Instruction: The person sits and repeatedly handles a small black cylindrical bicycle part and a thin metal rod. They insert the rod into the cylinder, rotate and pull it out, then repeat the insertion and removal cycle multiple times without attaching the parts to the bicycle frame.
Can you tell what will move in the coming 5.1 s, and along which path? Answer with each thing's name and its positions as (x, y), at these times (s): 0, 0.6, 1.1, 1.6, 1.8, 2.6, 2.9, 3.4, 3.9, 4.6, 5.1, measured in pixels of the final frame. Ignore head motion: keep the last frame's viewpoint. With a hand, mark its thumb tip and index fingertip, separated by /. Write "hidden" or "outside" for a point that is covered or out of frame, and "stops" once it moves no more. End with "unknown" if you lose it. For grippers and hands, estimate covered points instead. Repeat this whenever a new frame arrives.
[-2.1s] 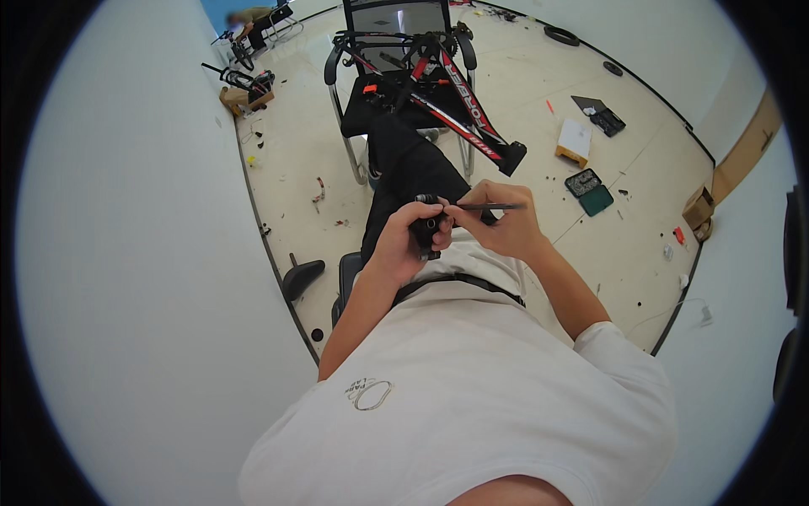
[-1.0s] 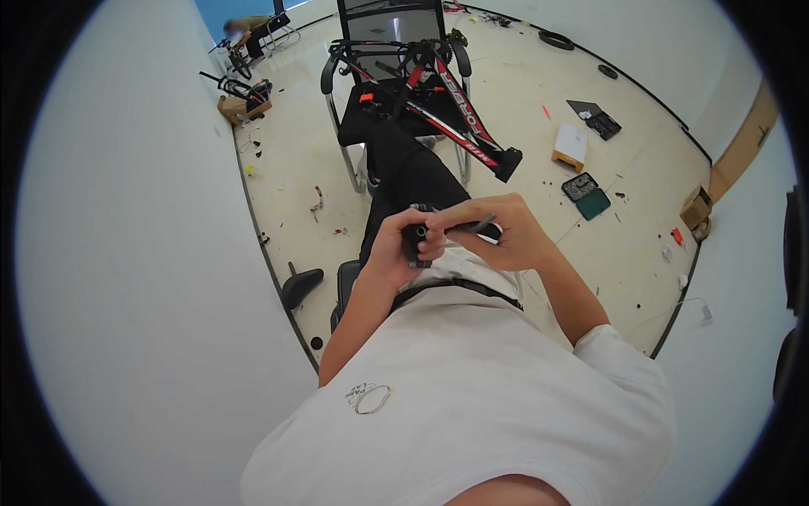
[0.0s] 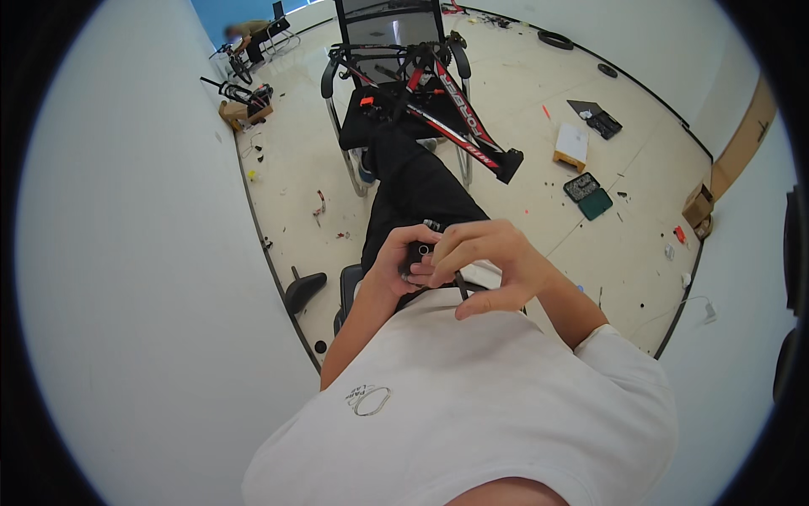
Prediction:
small black bicycle part: (418, 252) (419, 251) (423, 255) (381, 219) (372, 219) (406, 237) (403, 233) (389, 227) (404, 231) (425, 244) (425, 246)
L-shaped metal hex key: (459, 280) (467, 278) (456, 280) (435, 192) (429, 196) (448, 256) (451, 237) (433, 216) (451, 217) (444, 230) (449, 237)
left hand: (430, 233)/(426, 256) (434, 234)/(438, 247) (436, 242)/(441, 253) (384, 197)/(393, 200) (379, 196)/(386, 200) (418, 218)/(426, 229) (414, 212)/(419, 221) (394, 202)/(401, 209) (410, 207)/(417, 217) (429, 220)/(441, 235) (436, 227)/(447, 238)
right hand: (456, 301)/(445, 280) (480, 304)/(465, 293) (467, 304)/(470, 288) (461, 183)/(482, 198) (459, 184)/(475, 194) (452, 290)/(444, 266) (452, 255)/(454, 246) (450, 232)/(436, 219) (457, 222)/(450, 210) (454, 233)/(453, 227) (459, 241)/(460, 235)

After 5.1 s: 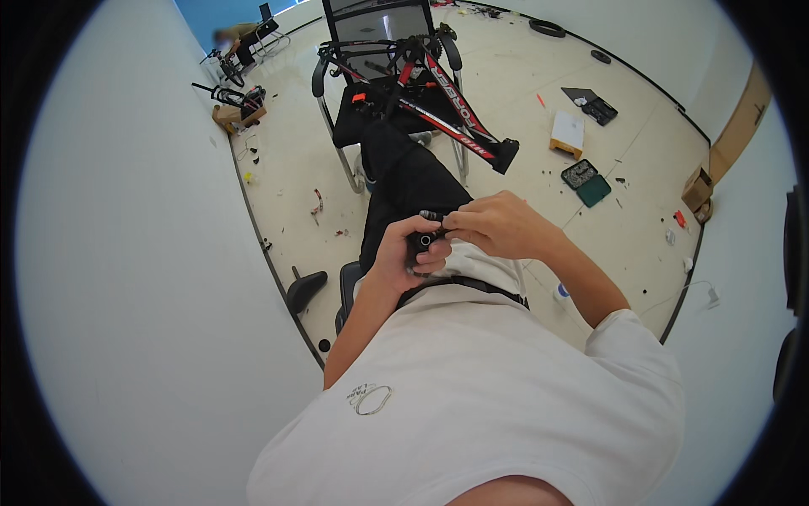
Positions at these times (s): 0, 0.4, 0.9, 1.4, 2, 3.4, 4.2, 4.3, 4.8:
small black bicycle part: (421, 242) (419, 242) (419, 245) (419, 244) (410, 240) (415, 242) (383, 247) (373, 239) (364, 228)
L-shaped metal hex key: (444, 231) (441, 230) (444, 238) (444, 237) (433, 231) hidden (407, 227) stops
left hand: (430, 222)/(443, 233) (430, 221)/(443, 233) (429, 226)/(439, 240) (429, 227)/(439, 237) (419, 222)/(427, 225) (428, 221)/(427, 224) (389, 232)/(401, 238) (380, 227)/(392, 232) (360, 212)/(372, 211)
right hand: (455, 235)/(455, 229) (450, 233)/(450, 227) (462, 235)/(448, 228) (458, 235)/(444, 228) (446, 228)/(428, 214) (388, 215)/(387, 213) (413, 229)/(405, 225) (412, 234)/(406, 230) (419, 226)/(418, 224)

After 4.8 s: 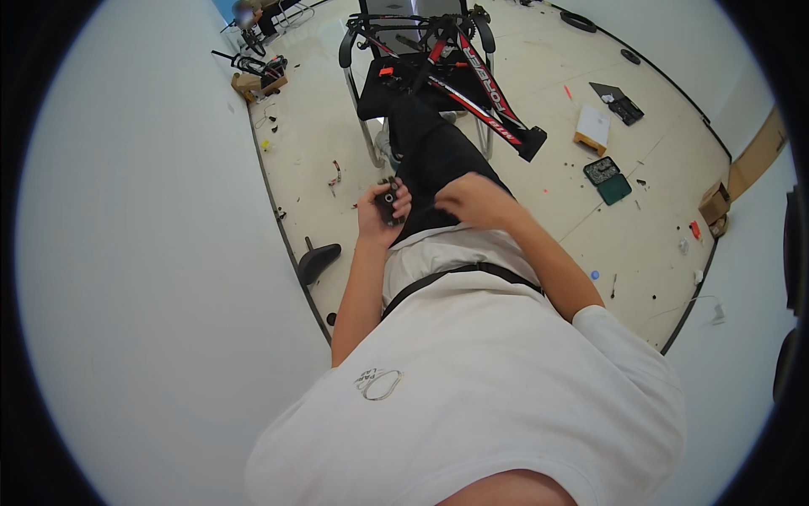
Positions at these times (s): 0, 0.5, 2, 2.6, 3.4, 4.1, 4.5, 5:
small black bicycle part: (388, 201) (422, 190) (456, 202) hidden hidden (441, 199) (416, 191) (426, 194)
L-shaped metal hex key: (432, 207) (501, 121) hidden hidden hidden (494, 171) (465, 156) (473, 157)
left hand: (385, 184)/(398, 184) (410, 172)/(430, 164) (467, 187)/(465, 196) (442, 173)/(447, 203) (451, 190)/(453, 200) (465, 192)/(457, 202) (442, 175)/(440, 182) (453, 178)/(449, 187)
right hand: (445, 204)/(444, 202) (463, 149)/(465, 156) (486, 112)/(488, 151) (419, 202)/(436, 214) (424, 211)/(429, 207) (449, 139)/(449, 105) (451, 133)/(472, 76) (451, 131)/(478, 65)

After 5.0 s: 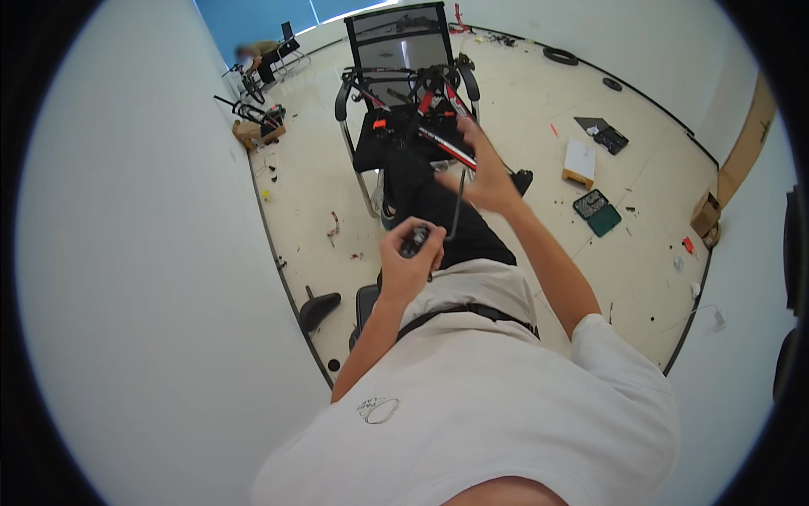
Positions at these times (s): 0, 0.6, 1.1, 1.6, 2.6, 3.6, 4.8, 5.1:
small black bicycle part: (416, 244) (414, 242) (406, 241) (389, 235) (405, 240) (409, 240) (406, 237) (427, 243)
L-shaped metal hex key: (458, 207) (455, 198) (435, 188) (421, 236) (445, 217) (435, 249) (439, 234) (457, 230)
left hand: (440, 228)/(437, 237) (435, 228)/(431, 232) (427, 225)/(417, 214) (407, 216)/(401, 212) (424, 228)/(423, 223) (431, 227)/(426, 224) (425, 232)/(426, 230) (444, 236)/(441, 238)
right hand: (436, 185)/(458, 121) (416, 165)/(438, 76) (406, 164)/(409, 98) (418, 256)/(408, 226) (462, 234)/(433, 207) (458, 257)/(437, 227) (440, 219)/(447, 216) (463, 192)/(456, 225)

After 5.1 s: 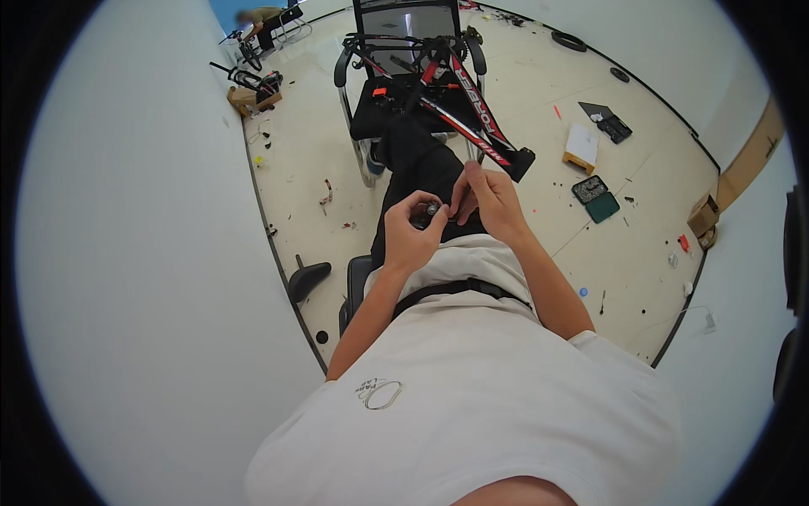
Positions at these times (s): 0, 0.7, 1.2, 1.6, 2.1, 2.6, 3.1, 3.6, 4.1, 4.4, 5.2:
small black bicycle part: (426, 215) (452, 220) (406, 204) (400, 212) (399, 210) (406, 212) (392, 209) (404, 214) (396, 211) stops
L-shaped metal hex key: (460, 202) (473, 210) (448, 191) (431, 179) (433, 168) (443, 167) (430, 155) (442, 169) (436, 165) (428, 242) (417, 219)
left hand: (445, 208)/(441, 210) (463, 211)/(459, 212) (425, 193)/(426, 200) (406, 187)/(407, 197) (409, 189)/(410, 192) (420, 194)/(420, 198) (415, 195)/(410, 195) (429, 205)/(422, 199) (423, 202)/(417, 195) (420, 200)/(415, 194) (416, 195)/(412, 194)
right hand: (469, 163)/(458, 198) (494, 153)/(489, 195) (424, 244)/(426, 238) (449, 186)/(434, 173) (443, 174)/(428, 173) (449, 175)/(435, 162) (460, 144)/(425, 142) (469, 163)/(436, 147) (464, 174)/(436, 158) (457, 250)/(430, 218) (454, 259)/(409, 223)

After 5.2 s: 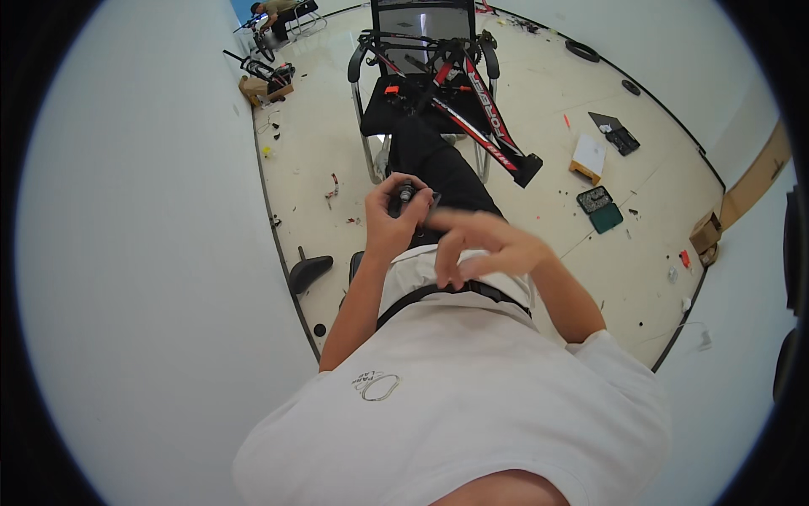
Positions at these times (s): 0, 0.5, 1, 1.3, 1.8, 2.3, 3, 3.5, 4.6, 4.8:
small black bicycle part: (402, 200) (407, 203) (394, 199) (403, 201) (402, 199) (414, 206) (424, 212) (426, 220) (440, 220) (435, 217)
L-shaped metal hex key: (427, 214) (453, 170) (421, 235) (426, 241) (399, 223) (435, 248) (444, 199) (444, 202) (481, 248) (471, 246)
left hand: (426, 191)/(423, 190) (432, 193)/(427, 194) (420, 184)/(415, 185) (429, 189)/(424, 192) (425, 193)/(421, 195) (437, 197)/(433, 197) (437, 198)/(439, 201) (436, 202)/(437, 203) (446, 221)/(443, 208) (444, 216)/(441, 207)
right hand: (461, 256)/(418, 218) (458, 191)/(427, 182) (469, 186)/(425, 218) (468, 222)/(430, 207) (468, 238)/(427, 225) (442, 209)/(436, 227) (446, 206)/(454, 214) (446, 208)/(457, 213) (456, 207)/(467, 230) (456, 207)/(459, 233)

